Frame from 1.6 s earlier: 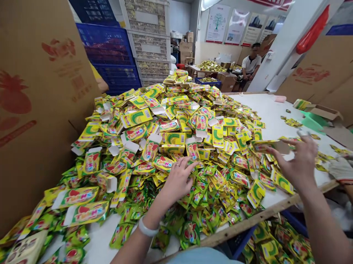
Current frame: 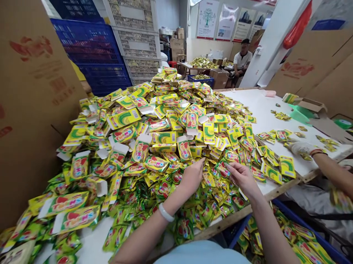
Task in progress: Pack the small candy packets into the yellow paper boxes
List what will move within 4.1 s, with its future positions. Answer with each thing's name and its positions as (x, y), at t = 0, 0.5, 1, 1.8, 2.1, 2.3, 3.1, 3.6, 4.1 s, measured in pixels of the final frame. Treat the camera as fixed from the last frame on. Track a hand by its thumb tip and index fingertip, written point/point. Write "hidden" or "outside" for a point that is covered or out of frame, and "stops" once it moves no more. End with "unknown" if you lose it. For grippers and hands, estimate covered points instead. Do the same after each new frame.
yellow paper candy box: (184, 150) (184, 150) (184, 151) (182, 176) (182, 186) (183, 188) (173, 193) (174, 200) (174, 199)
bunch of green candy packets: (223, 169) (206, 166) (213, 164) (210, 163) (194, 170) (195, 184) hidden hidden hidden
left hand: (203, 167)/(208, 161) (204, 165)/(206, 164) (186, 151)/(181, 149) (183, 179)/(185, 169) (188, 195)/(188, 175) (192, 197)/(191, 178) (176, 191)/(180, 184) (176, 190)/(179, 189) (175, 188)/(179, 188)
right hand: (225, 167)/(226, 173) (208, 167)/(213, 159) (211, 168)/(210, 168) (208, 170)/(207, 167) (195, 177)/(194, 175) (199, 186)/(196, 188) (205, 132)/(199, 126) (204, 125)/(199, 118) (204, 125)/(199, 118)

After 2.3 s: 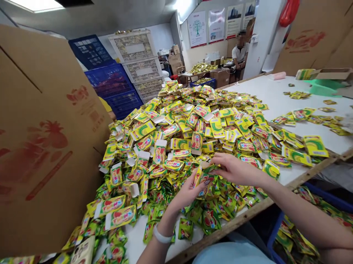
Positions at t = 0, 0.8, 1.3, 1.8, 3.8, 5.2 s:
yellow paper candy box: (201, 178) (193, 184) (194, 190) (194, 190) (199, 188) hidden
left hand: (208, 183)/(206, 168) (194, 180)/(197, 175) (194, 179)/(197, 180) (193, 178)/(197, 179) unknown
right hand: (212, 171)/(210, 173) (211, 125)/(205, 122) (210, 120)/(204, 115) (210, 120)/(205, 114) (201, 181)/(201, 186) (230, 169)/(231, 173)

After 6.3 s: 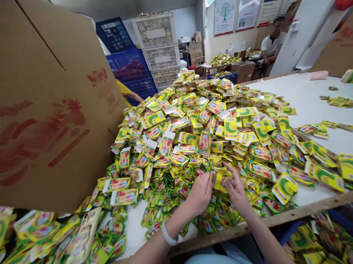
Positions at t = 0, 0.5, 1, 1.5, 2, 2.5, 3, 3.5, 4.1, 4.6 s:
yellow paper candy box: (179, 158) (179, 158) (174, 168) (199, 181) (206, 189) (301, 131) hidden hidden hidden hidden
yellow paper candy box: (186, 149) (186, 149) (186, 149) (186, 149) (186, 149) (186, 149) (186, 149) (186, 149) (186, 149) (200, 171)
bunch of yellow candy packets: (221, 180) (220, 176) (214, 177) (204, 173) hidden hidden hidden hidden hidden hidden
bunch of yellow candy packets: hidden hidden hidden hidden hidden hidden (216, 159) (203, 174) (231, 169) (220, 180)
left hand: (215, 178)/(218, 183) (179, 153)/(162, 149) (177, 166)/(175, 161) (212, 191)/(203, 161) (216, 207)/(210, 168) (203, 176)/(201, 163) (194, 164)/(195, 160) (208, 178)/(196, 153) (198, 162)/(184, 144) (206, 183)/(190, 152)
right hand: (222, 177)/(222, 169) (220, 177)/(220, 173) (217, 176)/(216, 173) (208, 176)/(200, 177) (216, 195)/(208, 200) (289, 146)/(293, 134) (218, 159)/(221, 161) (208, 172)/(210, 171) (232, 166)/(233, 172) (216, 180)/(215, 183)

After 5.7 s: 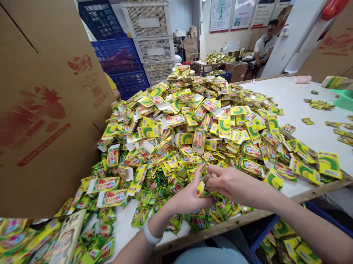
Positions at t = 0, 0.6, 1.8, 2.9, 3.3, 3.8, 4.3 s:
yellow paper candy box: (199, 139) (199, 139) (199, 139) (199, 139) (205, 123) (206, 170) (206, 174)
bunch of yellow candy packets: hidden hidden (233, 178) (222, 165) (233, 167) (220, 158) (220, 163)
left hand: (214, 202)/(207, 165) (214, 211)/(210, 168) (214, 177)/(209, 167) (219, 168)/(217, 164) (193, 139)/(202, 139) (216, 183)/(213, 162) (215, 177)/(212, 155)
right hand: (213, 183)/(214, 193) (215, 193)/(214, 201) (233, 180)/(236, 178) (222, 171)/(219, 162) (232, 170)/(229, 169) (223, 164)/(218, 160) (224, 170)/(220, 168)

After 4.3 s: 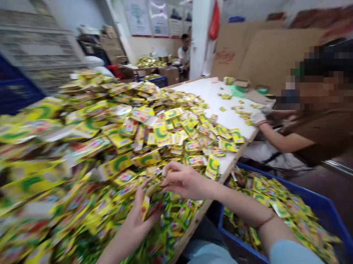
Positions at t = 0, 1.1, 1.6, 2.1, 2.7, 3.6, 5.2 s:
yellow paper candy box: (116, 166) (116, 166) (116, 166) (116, 166) (118, 175) (143, 203) (207, 129)
bunch of yellow candy packets: hidden (194, 163) (186, 174) (166, 184) (172, 181) (153, 175) hidden
left hand: (161, 202)/(154, 177) (182, 176)/(190, 169) (165, 177)/(165, 176) (162, 191)/(167, 184) (114, 178)/(100, 170) (152, 216)/(153, 195) (156, 198)/(154, 183)
right hand: (162, 193)/(160, 191) (197, 171)/(194, 164) (187, 173)/(192, 175) (168, 188)/(173, 180) (170, 190)/(168, 186) (151, 189)/(153, 180) (206, 142)/(210, 137)

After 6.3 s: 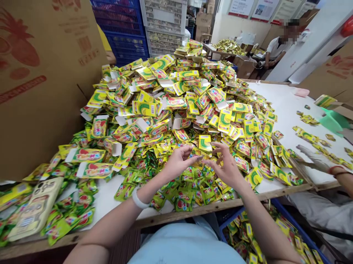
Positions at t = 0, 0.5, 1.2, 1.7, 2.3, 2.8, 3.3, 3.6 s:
yellow paper candy box: (205, 143) (206, 152) (203, 162) (203, 173) (203, 175) (205, 176) (272, 135) hidden
bunch of yellow candy packets: (204, 156) (217, 169) (220, 150) (213, 161) (210, 162) hidden hidden hidden
left hand: (205, 160)/(202, 155) (204, 146)/(216, 147) (216, 183)/(209, 176) (212, 193)/(206, 181) (214, 194)/(205, 183) (214, 199)/(207, 192) (187, 160)/(187, 153) (173, 148)/(172, 150)
right hand: (204, 161)/(206, 149) (222, 175)/(218, 171) (220, 152)/(218, 147) (215, 167)/(212, 161) (216, 166)/(214, 165) (214, 175)/(208, 180) (244, 151)/(255, 140) (199, 158)/(198, 156)

